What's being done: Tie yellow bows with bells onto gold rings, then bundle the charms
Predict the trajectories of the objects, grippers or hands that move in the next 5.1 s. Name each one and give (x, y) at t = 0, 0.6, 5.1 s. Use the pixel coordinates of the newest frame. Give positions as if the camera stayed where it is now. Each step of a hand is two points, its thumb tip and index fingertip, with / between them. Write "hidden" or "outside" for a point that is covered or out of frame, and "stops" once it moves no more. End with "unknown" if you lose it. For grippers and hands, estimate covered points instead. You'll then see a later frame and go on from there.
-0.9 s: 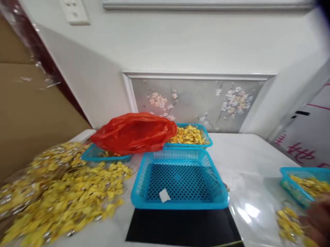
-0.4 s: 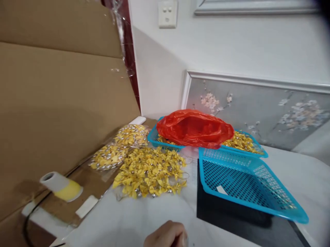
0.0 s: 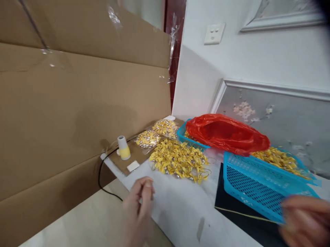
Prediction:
left hand: (151, 182)/(154, 188) (81, 176)/(89, 175) (209, 182)/(215, 179)

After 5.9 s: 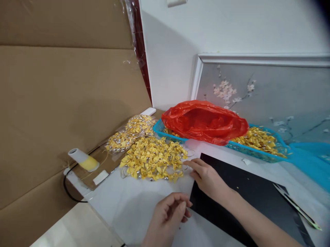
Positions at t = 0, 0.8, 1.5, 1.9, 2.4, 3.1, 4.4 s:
pile of yellow bow charms: (154, 158) (157, 160) (156, 163) (178, 177) (182, 184) stops
left hand: (187, 200)/(191, 202) (151, 147)/(148, 139) (166, 153)/(165, 146) (191, 163)/(192, 159) (169, 155)/(170, 148) (164, 146)/(163, 141) (155, 167)/(154, 161)
right hand: (192, 172)/(183, 165) (171, 185)/(167, 151) (165, 175)/(164, 154) (191, 183)/(186, 165) (215, 169)/(210, 160) (192, 161)/(194, 159) (160, 157)/(161, 152)

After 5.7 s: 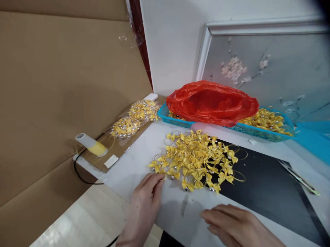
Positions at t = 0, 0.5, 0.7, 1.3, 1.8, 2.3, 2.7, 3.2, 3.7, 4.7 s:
bunch of gold rings with yellow bows: hidden hidden hidden (154, 185) (155, 186) (162, 197) (168, 193) (159, 195) (176, 193) (175, 195)
left hand: (161, 179)/(167, 177) (159, 191)/(165, 195) (159, 193)/(163, 188) (156, 179)/(156, 189) (157, 182)/(154, 193) (163, 187)/(165, 194) (169, 193)/(172, 192) (164, 191)/(166, 192) (177, 187)/(181, 187) (179, 190)/(181, 192)

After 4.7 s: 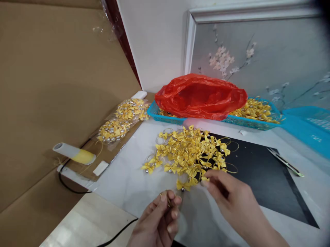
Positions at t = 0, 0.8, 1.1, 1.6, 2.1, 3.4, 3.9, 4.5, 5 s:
bunch of gold rings with yellow bows: (167, 201) (172, 201) (168, 204) (164, 208) (170, 207) hidden (177, 206) (171, 208) (161, 204)
left hand: (171, 196)/(174, 196) (179, 202)/(183, 196) (177, 206)/(180, 207) (168, 205)/(173, 193) (177, 204)/(185, 197) unknown
right hand: (202, 184)/(199, 184) (203, 200)/(191, 208) (195, 206)/(185, 212) (201, 183)/(199, 190) (198, 194)/(195, 201) (205, 197)/(204, 206) (197, 215)/(194, 221) (192, 220)/(184, 225) (201, 216)/(201, 229)

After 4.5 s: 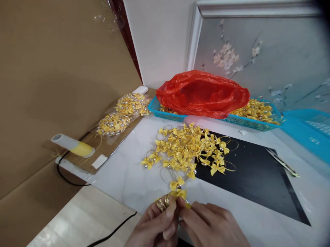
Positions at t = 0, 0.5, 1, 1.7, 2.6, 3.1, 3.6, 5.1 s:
bunch of gold rings with yellow bows: (169, 201) (160, 197) (175, 218) (172, 227) (167, 201) (159, 200) (166, 197) (168, 195)
left hand: (179, 207)/(185, 207) (173, 199)/(182, 199) (187, 220)/(190, 224) (181, 233)/(190, 227) (175, 201)/(180, 198) (166, 201)/(170, 192) (176, 197)/(180, 189) (168, 195)/(172, 200)
right hand: (189, 214)/(181, 218) (199, 210)/(198, 222) (192, 201)/(188, 206) (181, 169)/(177, 172) (193, 206)/(187, 215) (192, 175)/(189, 182) (215, 183)/(220, 193) (199, 172)/(197, 180)

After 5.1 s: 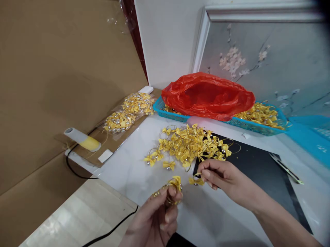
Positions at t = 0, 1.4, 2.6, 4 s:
bunch of gold rings with yellow bows: (169, 189) (162, 197) (159, 186) (157, 186)
left hand: (169, 189)/(173, 194) (162, 196)/(166, 201) (160, 183)/(164, 183) (157, 186)/(159, 187)
right hand: (200, 171)/(198, 178) (171, 156)/(170, 158) (177, 176)/(171, 178) (174, 175)/(166, 181)

